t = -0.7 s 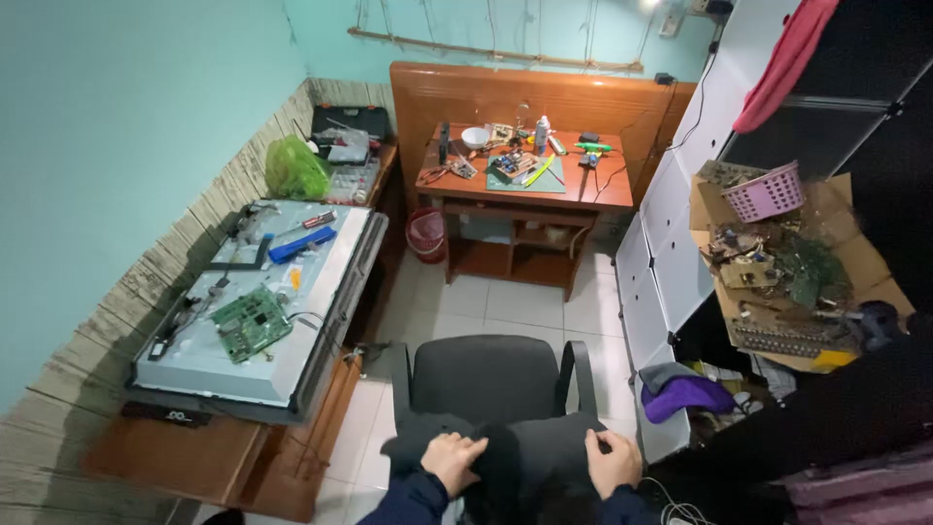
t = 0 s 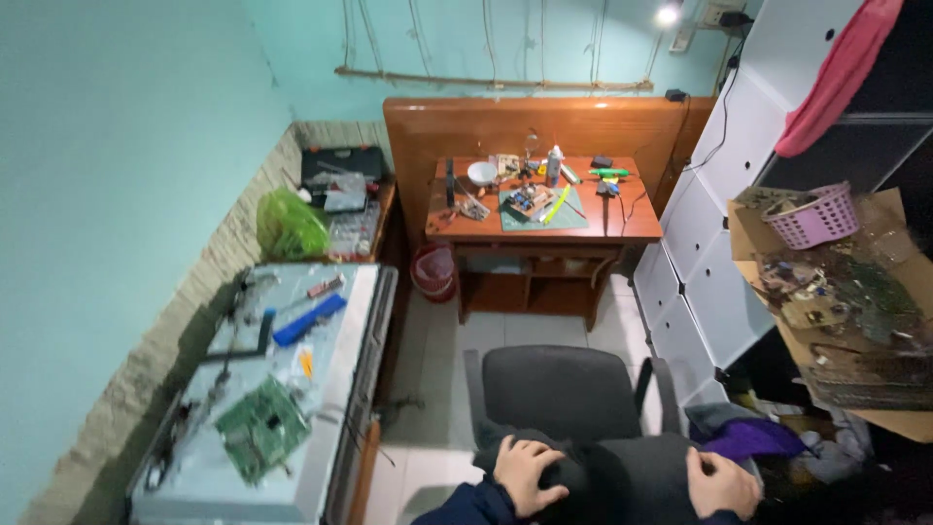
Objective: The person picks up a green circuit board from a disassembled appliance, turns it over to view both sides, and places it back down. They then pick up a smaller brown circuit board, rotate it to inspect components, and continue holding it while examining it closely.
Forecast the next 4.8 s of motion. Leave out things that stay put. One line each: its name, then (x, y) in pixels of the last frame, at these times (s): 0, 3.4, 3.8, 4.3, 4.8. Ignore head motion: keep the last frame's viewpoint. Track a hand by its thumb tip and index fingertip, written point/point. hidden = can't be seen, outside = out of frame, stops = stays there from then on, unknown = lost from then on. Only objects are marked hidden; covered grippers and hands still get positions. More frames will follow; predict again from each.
black office chair: (569, 416) (507, 439) stops
left hand: (566, 488)/(564, 458) (521, 178)/(522, 189) (499, 150)/(493, 164) (493, 125)/(486, 143) (515, 121)/(522, 128)
right hand: (692, 446)/(695, 454) (554, 235)/(549, 238) (551, 192)/(538, 200) (521, 121)/(507, 134) (530, 130)/(536, 140)

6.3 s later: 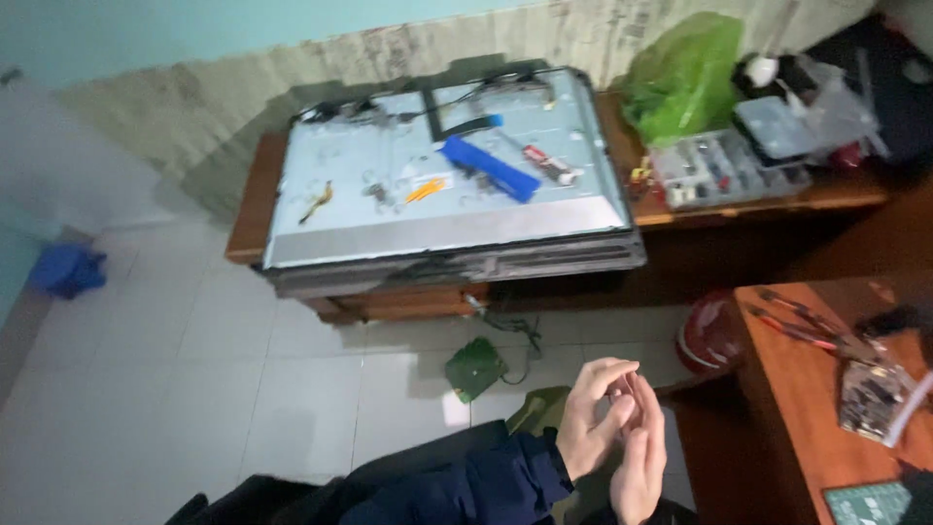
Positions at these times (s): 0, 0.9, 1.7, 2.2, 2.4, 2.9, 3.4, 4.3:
green circuit board: (475, 369) (475, 369) (475, 369) (475, 369) (475, 369) (469, 371) (462, 377) (418, 334)
left hand: (627, 398)/(636, 368) (469, 313)/(466, 291) (401, 313)/(408, 309) (389, 317)/(395, 317) (418, 326)/(421, 327) (438, 365)/(430, 374) (434, 387)/(436, 394) (364, 344)/(366, 347)
right hand: (644, 429)/(639, 383) (523, 294)/(501, 296) (453, 313)/(449, 321) (447, 317)/(448, 320) (452, 330)/(454, 332) (483, 353)/(480, 339) unknown

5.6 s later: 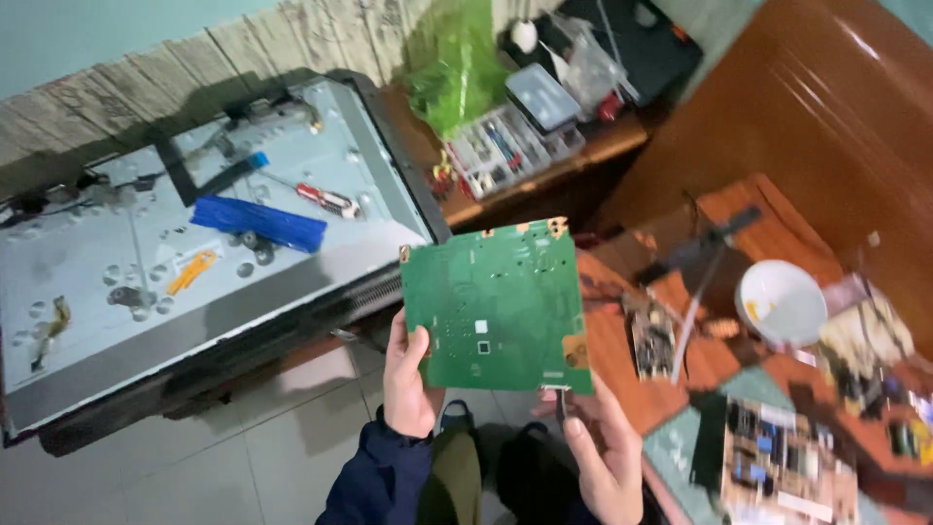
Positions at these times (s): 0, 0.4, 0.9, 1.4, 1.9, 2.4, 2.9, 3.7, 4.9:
green circuit board: (496, 309) (479, 454) (491, 461) (662, 378) (780, 490) outside outside outside outside
left hand: (419, 331)/(419, 302) (351, 458)/(372, 399) (388, 466)/(389, 403) (546, 355)/(555, 301) (619, 433)/(636, 372) (677, 474)/(693, 459) (805, 442)/(809, 437) outside/(650, 522) (688, 491)/(695, 475)
right hand: (572, 426)/(580, 369) outside/(543, 502) outside/(549, 524) (680, 494)/(689, 465) outside outside outside outside outside

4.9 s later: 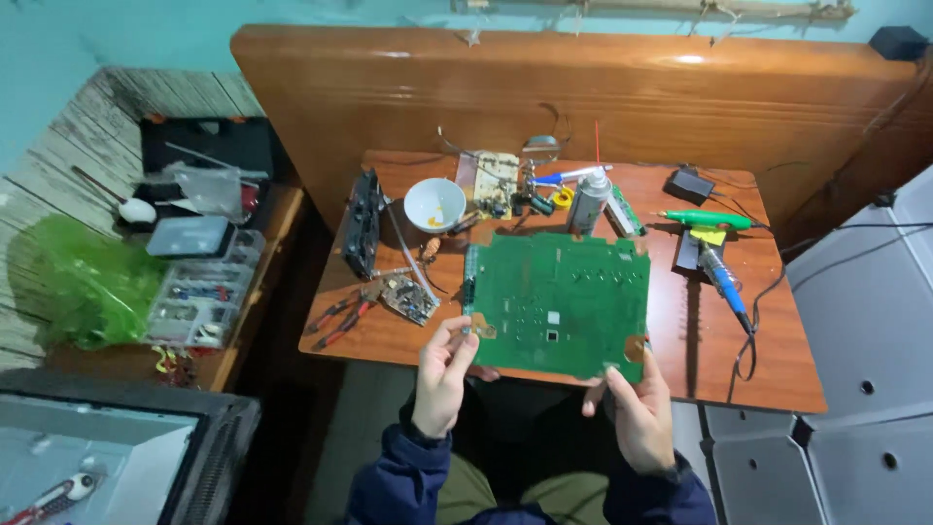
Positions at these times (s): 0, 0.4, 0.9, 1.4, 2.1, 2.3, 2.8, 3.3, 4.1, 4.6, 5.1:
green circuit board: (558, 306) (563, 318) (559, 303) (569, 283) (540, 300) (540, 290) (516, 270) (556, 281) (572, 285) (505, 313) (496, 313)
left hand: (474, 334)/(476, 322) (484, 333)/(483, 332) (480, 327)/(477, 329) (493, 293)/(486, 314) (462, 313)/(451, 335) (468, 313)/(460, 335) (445, 294)/(439, 317) (481, 298)/(473, 321) (578, 329)/(525, 265) (552, 393)/(555, 345) (477, 388)/(480, 387)
right hand: (611, 369)/(618, 339) (608, 371)/(609, 345) (610, 362)/(610, 332) (625, 332)/(622, 304) (592, 360)/(595, 331) (600, 340)/(596, 315) (579, 310)/(575, 285) (612, 332)/(608, 309) (604, 356)/(603, 337) (582, 366)/(564, 347) (566, 377)/(571, 360)

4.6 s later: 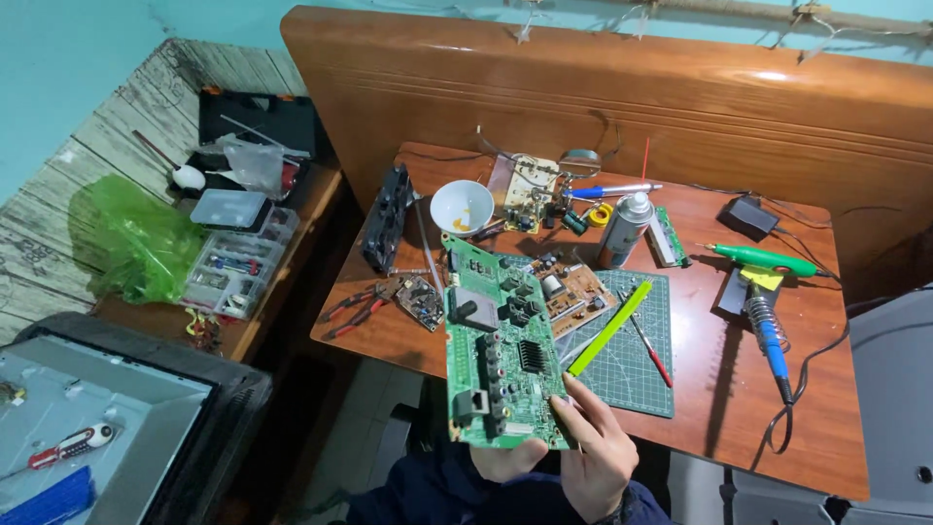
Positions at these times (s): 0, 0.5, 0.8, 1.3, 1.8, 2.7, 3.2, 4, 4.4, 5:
green circuit board: (503, 347) (506, 333) (520, 331) (537, 337) (542, 340) (582, 338) (590, 336) (578, 339) (576, 341) (575, 347)
left hand: (541, 441)/(554, 387) (482, 401)/(486, 400) (470, 388)/(489, 402) (474, 357)/(514, 330) (479, 339)/(511, 327) (508, 340)/(551, 335) (524, 371)/(538, 341) (528, 381)/(531, 358) (525, 381)/(529, 356) (515, 382)/(513, 352)
right hand: (574, 423)/(557, 398) (556, 430)/(564, 413) (553, 433)/(562, 416) (591, 428)/(585, 401) (575, 430)/(559, 425) (608, 406)/(606, 418) (614, 404)/(620, 425) (584, 407)/(574, 428) (584, 409)/(576, 429) (574, 413)/(556, 429)

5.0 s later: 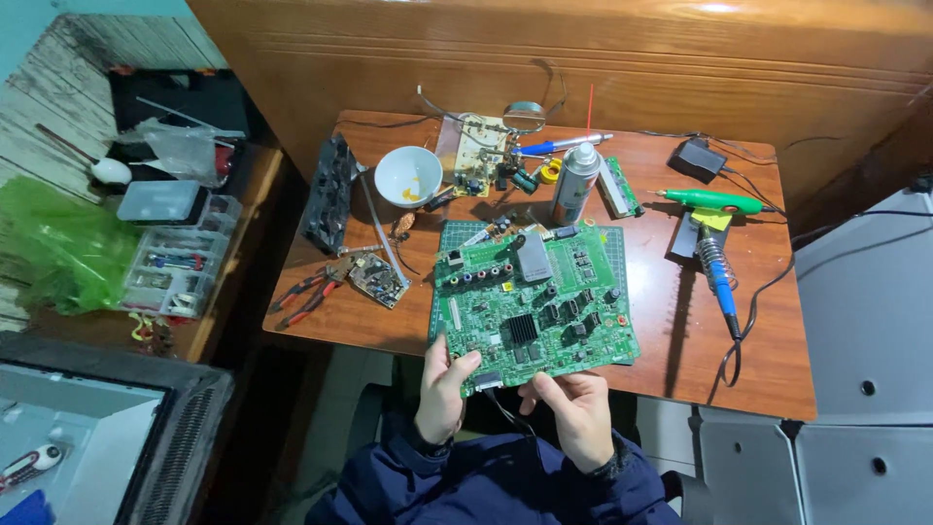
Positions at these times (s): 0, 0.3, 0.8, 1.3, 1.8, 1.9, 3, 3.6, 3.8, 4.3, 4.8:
green circuit board: (534, 309) (533, 311) (515, 313) (534, 313) (556, 305) (518, 319) (491, 335) (507, 335) (510, 334) (514, 331) (520, 331)
left hand: (476, 351)/(474, 321) (474, 356)/(457, 323) (475, 370)/(473, 334) (481, 366)/(469, 355) (472, 327)/(429, 275) (459, 343)/(429, 279) (398, 354)/(405, 333) (397, 353)/(429, 334) (400, 353)/(446, 333) (413, 311)/(497, 293) (431, 303)/(511, 289)
right hand: (536, 375)/(521, 392) (533, 377)/(520, 396) (534, 371)/(516, 392) (543, 373)/(529, 399) (560, 370)/(548, 389) (557, 369)/(557, 358) (533, 417)/(529, 415) (492, 393)/(485, 344) (471, 406)/(460, 356) (482, 417)/(478, 378) (494, 407)/(518, 350)

